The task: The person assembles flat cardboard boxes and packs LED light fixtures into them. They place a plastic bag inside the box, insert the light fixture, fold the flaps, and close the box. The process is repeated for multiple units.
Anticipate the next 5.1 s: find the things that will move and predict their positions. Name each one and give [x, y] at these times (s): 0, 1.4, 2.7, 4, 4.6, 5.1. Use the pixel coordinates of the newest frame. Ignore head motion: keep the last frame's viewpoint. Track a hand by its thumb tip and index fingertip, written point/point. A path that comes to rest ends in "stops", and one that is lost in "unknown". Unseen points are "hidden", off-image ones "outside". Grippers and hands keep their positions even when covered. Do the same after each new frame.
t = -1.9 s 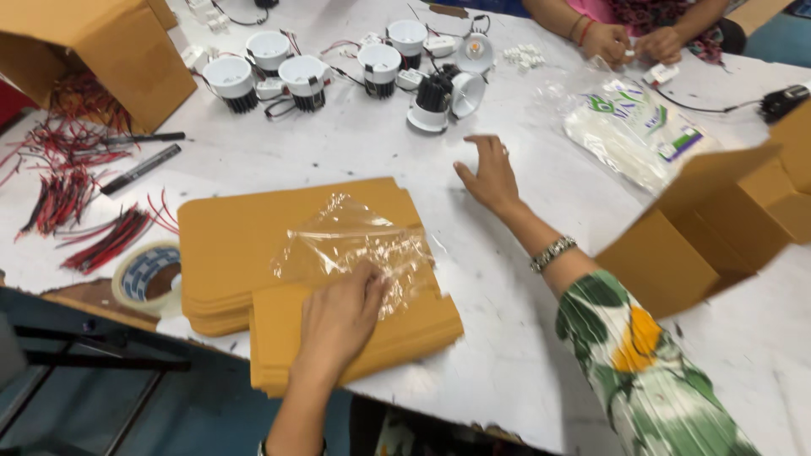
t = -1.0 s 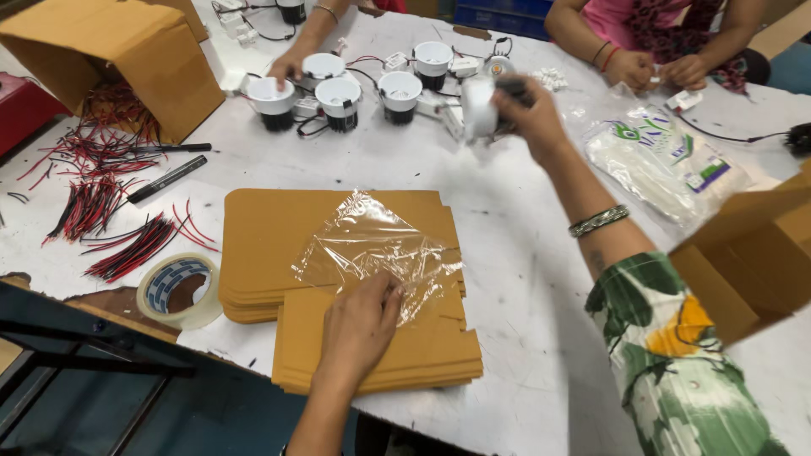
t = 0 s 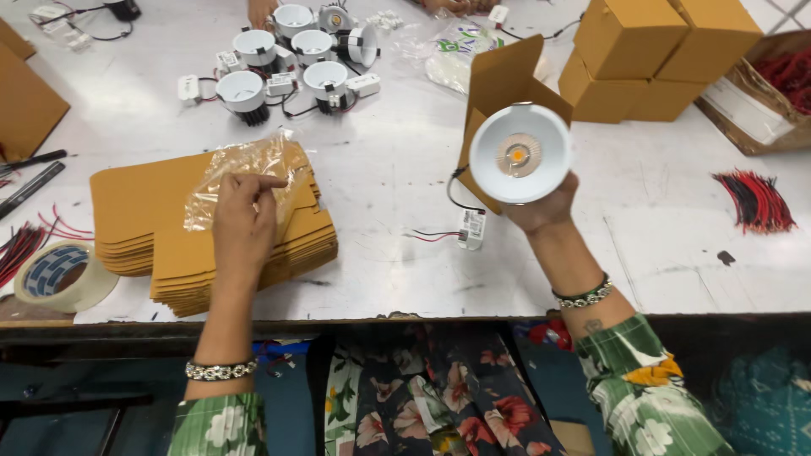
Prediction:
white LED downlight with driver: [520, 153] [442, 206] [457, 185] [442, 196] [418, 202] [408, 202]
clear plastic bag: [241, 180] [399, 169] [458, 169] [443, 194] [426, 208] [408, 203]
left hand: [270, 193]/[282, 183] [453, 204]/[455, 193] [443, 221]/[446, 219] [491, 248]/[498, 242] [456, 211]/[421, 190] [427, 224]/[412, 191]
right hand: [565, 165]/[519, 126] [463, 209]/[445, 190] [470, 220]/[453, 202] [456, 223]/[454, 202] [431, 233]/[446, 188] [477, 239]/[479, 184]

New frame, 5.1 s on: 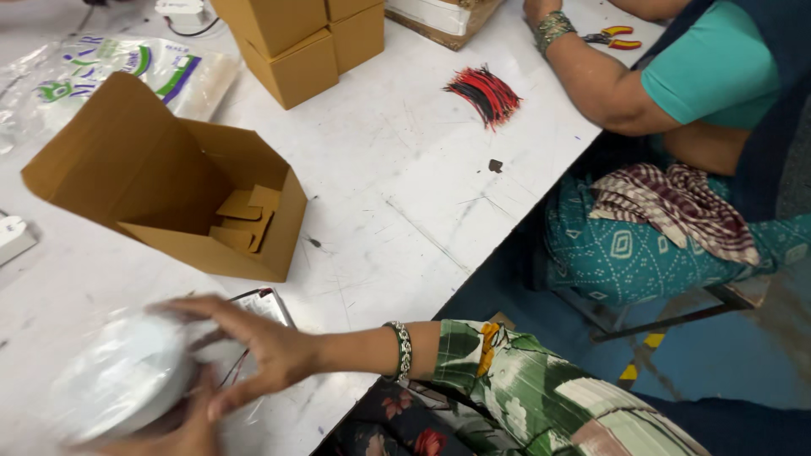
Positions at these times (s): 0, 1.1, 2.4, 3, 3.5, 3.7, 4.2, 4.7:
white LED downlight with driver: [127, 380] [303, 95] [118, 396] [83, 429] stops
clear plastic bag: [129, 377] [348, 70] [207, 304] [180, 310] stops
brown cardboard box: [190, 193] [162, 201] [167, 293] [191, 285] [184, 283] [186, 286] stops
left hand: [181, 380]/[119, 363] [217, 252]/[161, 242] [151, 364]/[119, 349] [135, 382]/[100, 376] [134, 388]/[99, 387] [137, 388]/[102, 384] [139, 388]/[105, 386] [144, 389]/[108, 387]
right hand: [230, 406]/[190, 312] [274, 144]/[298, 54] [292, 205]/[282, 184] [339, 259]/[343, 200] [130, 370]/[82, 331] [153, 354]/[121, 324] [204, 322]/[204, 326] [223, 340]/[189, 349]

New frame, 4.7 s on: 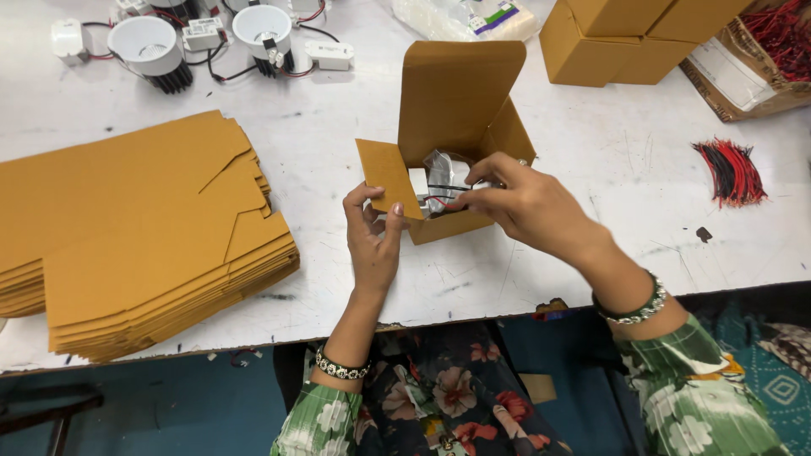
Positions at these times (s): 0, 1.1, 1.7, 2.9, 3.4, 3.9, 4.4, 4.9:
brown cardboard box: [454, 165] [456, 164] [466, 158] [467, 192] [466, 198] [460, 198] [467, 207] [456, 225]
left hand: [398, 206]/[381, 190] [402, 207]/[374, 185] [464, 230]/[466, 192] [505, 274]/[494, 246] [485, 257]/[487, 247] [471, 256]/[482, 234] [468, 261]/[485, 240] [467, 287]/[476, 267]
right hand: [478, 209]/[460, 198] [469, 221]/[476, 207] [536, 182]/[536, 165] [523, 203]/[509, 136] [488, 221]/[493, 145] [478, 208]/[494, 147] [563, 149]/[531, 103] [481, 269]/[450, 226]

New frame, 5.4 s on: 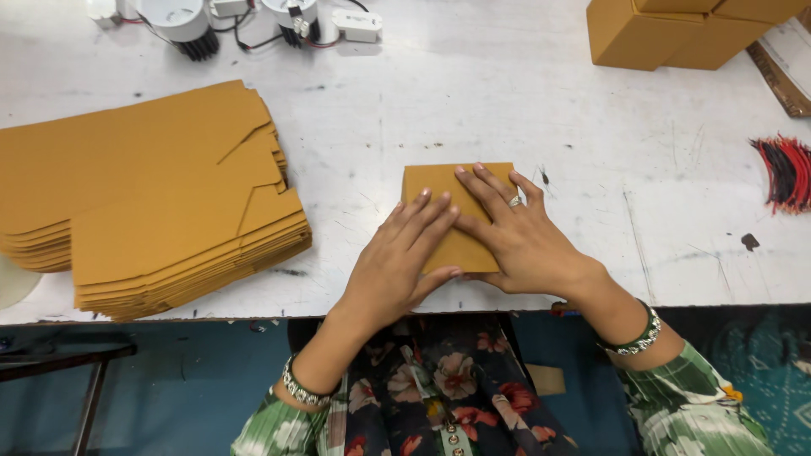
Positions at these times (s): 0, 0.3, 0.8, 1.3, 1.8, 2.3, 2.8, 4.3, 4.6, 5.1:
brown cardboard box: [459, 219] [459, 220] [460, 222] [458, 208] [461, 207] [527, 203] [707, 140] hidden hidden hidden
brown folding cardboard box blank: [150, 181] [150, 181] [150, 181] [150, 181] [150, 181] [150, 181] [150, 181] [150, 181] [150, 181] [122, 173]
left hand: [458, 272]/[451, 208] [455, 268]/[451, 217] [449, 251]/[448, 223] [424, 258]/[435, 234] [427, 258]/[434, 244] [383, 232]/[371, 205] [399, 239]/[397, 224] [409, 262]/[404, 253] [210, 240]/[172, 196] [194, 214]/[168, 189]
right hand: [461, 279]/[447, 208] [464, 283]/[455, 207] [474, 252]/[466, 220] [479, 248]/[468, 225] [479, 263]/[470, 239] [535, 253]/[546, 195] [698, 159]/[759, 136] [458, 203]/[463, 154] [415, 295]/[402, 267] [404, 302]/[399, 287]

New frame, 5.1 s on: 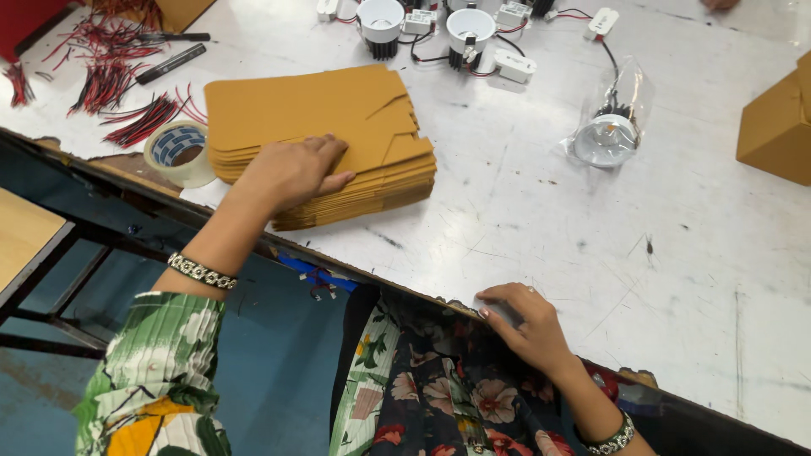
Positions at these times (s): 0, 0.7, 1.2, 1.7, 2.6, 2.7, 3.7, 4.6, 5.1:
brown folding cardboard box blank: [317, 127] [368, 55] [539, 204] [573, 315] [485, 372] [485, 367] [505, 359] [478, 388] [479, 386]
left hand: [348, 174]/[336, 150] [267, 91]/[280, 106] [344, 217]/[361, 213] [489, 307]/[473, 242] [482, 395]/[460, 366] [479, 394]/[457, 370] [493, 453]/[503, 361] [458, 372]/[456, 317] [464, 348]/[467, 321]
right hand: [484, 312]/[484, 297] [561, 259]/[572, 220] [599, 315]/[678, 251] [613, 326]/[665, 288] [556, 393]/[519, 306] [556, 382]/[518, 305] [572, 395]/[566, 342] [517, 399]/[515, 329] [511, 391]/[509, 324]

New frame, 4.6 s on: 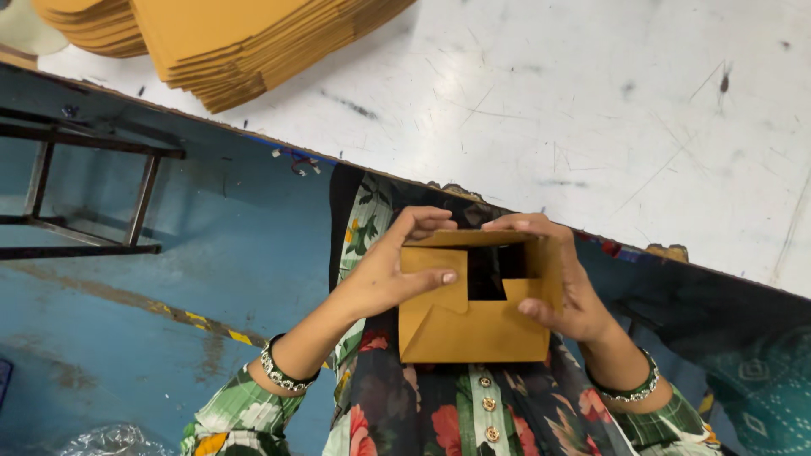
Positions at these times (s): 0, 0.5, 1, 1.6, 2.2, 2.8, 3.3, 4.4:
brown folding cardboard box blank: [475, 295] [477, 293] [482, 300] [476, 290] [491, 285] [607, 97] [469, 91] [474, 79]
left hand: [451, 278]/[445, 213] [457, 252]/[459, 219] [444, 251]/[476, 261] [463, 278]/[451, 231] [427, 355]/[458, 249] [519, 238]/[519, 195] [448, 193]/[383, 38] [448, 182]/[389, 45]
right hand: [521, 305]/[520, 225] [513, 293]/[510, 217] [497, 317]/[493, 238] [486, 295]/[486, 230] [556, 279]/[519, 201] [569, 233]/[598, 163] [564, 191]/[588, 45] [713, 38]/outside

